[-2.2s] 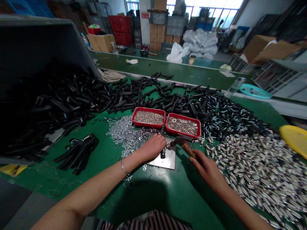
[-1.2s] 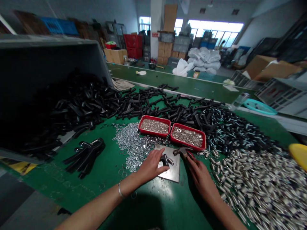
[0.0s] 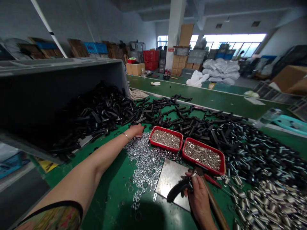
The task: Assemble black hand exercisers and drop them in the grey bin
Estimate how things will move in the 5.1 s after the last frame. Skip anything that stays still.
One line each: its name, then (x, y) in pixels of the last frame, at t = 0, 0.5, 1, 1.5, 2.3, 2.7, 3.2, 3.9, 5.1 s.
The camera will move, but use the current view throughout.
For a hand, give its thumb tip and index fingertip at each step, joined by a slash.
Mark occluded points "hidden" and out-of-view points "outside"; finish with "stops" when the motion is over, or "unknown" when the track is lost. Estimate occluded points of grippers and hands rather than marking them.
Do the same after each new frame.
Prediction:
black exerciser handle with spring: (180, 187) (179, 189) (181, 191) (186, 195) (185, 196) (180, 199) (172, 194) (171, 189) (171, 191)
black hooked exerciser handle: (142, 128) (135, 142) (152, 168) (167, 176) (180, 172) (176, 174) (175, 173) (170, 175) (176, 173)
left hand: (142, 136)/(144, 131) (137, 151)/(140, 141) (155, 196)/(156, 163) (175, 185)/(175, 173) (193, 174)/(188, 179) (185, 187)/(180, 178) (182, 192)/(177, 176) (193, 151)/(191, 151) (182, 182)/(180, 178)
right hand: (193, 176)/(186, 175) (193, 179)/(185, 179) (192, 178)/(185, 180) (198, 179)/(193, 182) (195, 177)/(193, 181) (192, 184)/(187, 185) (186, 178)/(185, 174) (200, 154)/(198, 153) (190, 174)/(189, 178)

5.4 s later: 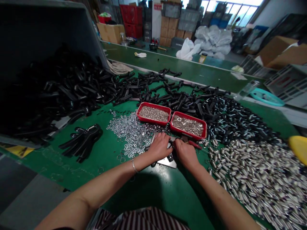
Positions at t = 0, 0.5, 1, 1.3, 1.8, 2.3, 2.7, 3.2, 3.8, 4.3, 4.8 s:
wooden-handled hammer: hidden (199, 160) (188, 170) (187, 170) (195, 158) (205, 162) (233, 162) (231, 168) stops
red screwdriver: (196, 146) (196, 146) (196, 146) (196, 146) (196, 146) (196, 146) (196, 146) (197, 137) (193, 173) stops
black exerciser handle with spring: (162, 155) (163, 156) (162, 156) (162, 156) (162, 158) (166, 154) (173, 156) (171, 157) stops
black hooked exerciser handle: (154, 146) (158, 146) (157, 146) (157, 146) (164, 143) (162, 145) (163, 151) stops
left hand: (172, 147)/(170, 140) (171, 146)/(169, 141) (171, 146)/(168, 141) (170, 146)/(168, 141) (170, 151)/(166, 136) (164, 154)/(161, 137) (162, 149)/(159, 141) (163, 154)/(163, 145) (147, 113)/(147, 114) (157, 132)/(157, 132) (157, 144)/(158, 143)
right hand: (176, 143)/(174, 145) (193, 160)/(197, 161) (183, 162)/(183, 163) (183, 163)/(183, 161) (192, 159)/(187, 150) (201, 161)/(198, 153) (210, 157)/(206, 147) (195, 142)/(197, 139) (160, 116)/(161, 117) (159, 116)/(160, 116) (172, 137)/(172, 139)

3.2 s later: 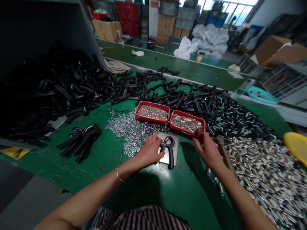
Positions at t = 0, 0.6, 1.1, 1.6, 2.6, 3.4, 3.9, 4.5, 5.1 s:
wooden-handled hammer: (229, 164) (229, 164) (229, 164) (229, 164) (229, 164) (231, 165) (200, 165) (193, 161) (194, 163)
red screwdriver: (197, 135) (193, 170) stops
left hand: (163, 152)/(163, 143) (146, 111)/(146, 113) (157, 130)/(156, 131) (157, 142)/(158, 141) (168, 144)/(165, 143) (165, 139)/(166, 139) (148, 109)/(148, 110) (162, 126)/(164, 127) (169, 134)/(175, 127)
right hand: (195, 139)/(196, 137) (159, 115)/(161, 116) (159, 114)/(159, 115) (172, 135)/(172, 137) (177, 147)/(174, 144) (226, 160)/(230, 163) (197, 169)/(195, 168) (190, 160)/(191, 169) (190, 161)/(190, 169)

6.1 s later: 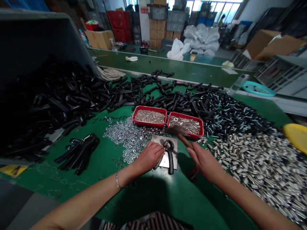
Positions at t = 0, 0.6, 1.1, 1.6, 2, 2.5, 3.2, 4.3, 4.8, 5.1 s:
wooden-handled hammer: (193, 149) (188, 159) (214, 159) (241, 160) (243, 174) stops
black exerciser handle with spring: (171, 160) (169, 161) (116, 152) (86, 153) stops
black hooked exerciser handle: (161, 157) (158, 152) (106, 143) hidden hidden hidden hidden hidden hidden hidden
black exerciser handle: hidden hidden hidden hidden hidden hidden hidden hidden (74, 114) (142, 134)
silver coil spring: hidden hidden hidden hidden (203, 142) (200, 144) (174, 146) (171, 143) (177, 145) (175, 143)
left hand: (164, 155)/(166, 152) (161, 155)/(156, 154) (103, 150)/(101, 147) (99, 148)/(103, 137) (113, 152)/(116, 146) (119, 147)/(119, 145) (174, 144)/(175, 142) (113, 125)/(119, 120) (77, 109)/(73, 113) (142, 135)/(145, 127)
right hand: (188, 148)/(190, 152) (186, 160)/(190, 165) unknown

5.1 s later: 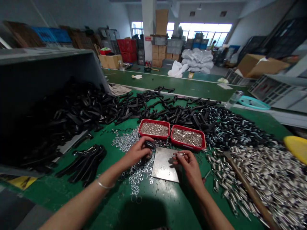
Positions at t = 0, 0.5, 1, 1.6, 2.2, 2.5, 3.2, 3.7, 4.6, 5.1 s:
red screwdriver: (205, 180) (205, 180) (199, 187) (179, 164) (179, 167) (186, 170) (204, 187) stops
black exerciser handle: (149, 146) (171, 165) (163, 178) (168, 166) (172, 170) (169, 167) (168, 167) (172, 173) (174, 166) (171, 165)
silver coil spring: (180, 155) (178, 156) (163, 158) (167, 154) (168, 156) (163, 151) (161, 151) (170, 155) (170, 156) (168, 152)
black-knobbed adjustment screw: hidden hidden hidden hidden hidden hidden (216, 151) (184, 169) (178, 166) (176, 164)
left hand: (150, 148)/(152, 140) (172, 169)/(173, 158) (168, 162)/(168, 164) (173, 154)/(175, 156) (174, 156)/(176, 157) (169, 150)/(169, 153) (169, 151)/(169, 153) (175, 157)/(177, 160) (175, 158)/(174, 161) (173, 155)/(172, 159)
right hand: (179, 154)/(180, 153) (176, 158)/(176, 157) (196, 172)/(195, 173) (183, 163)/(181, 162) (177, 167)/(177, 165) (183, 166)/(179, 157) (217, 151)/(216, 149) (184, 174)/(181, 167) (179, 164)/(178, 171) (177, 164)/(173, 175)

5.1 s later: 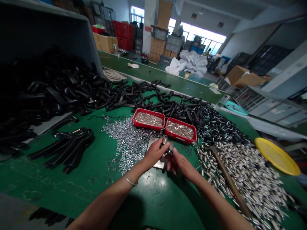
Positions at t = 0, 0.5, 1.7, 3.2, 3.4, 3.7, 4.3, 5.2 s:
wooden-handled hammer: (227, 177) (227, 177) (227, 177) (228, 173) (230, 171) (209, 168) (191, 165) (193, 155)
black exerciser handle: (166, 153) (165, 152) (168, 151) (162, 155) (164, 155) (164, 157) (165, 157) (172, 152)
silver coil spring: (165, 140) (164, 140) (167, 139) (173, 154) (173, 154) (171, 154) (172, 156) (185, 158)
left hand: (169, 143)/(167, 147) (168, 143)/(167, 145) (167, 144)/(167, 144) (175, 138)/(174, 139) (171, 146)/(167, 148) (169, 149)/(165, 150) (166, 166)/(169, 142) (146, 127)/(147, 119)
right hand: (172, 151)/(167, 162) (169, 153)/(168, 158) (170, 153)/(170, 155) (219, 160)/(219, 164) (221, 155)/(219, 160) (205, 166)/(200, 164) (190, 167)/(186, 166) (181, 160)/(178, 156)

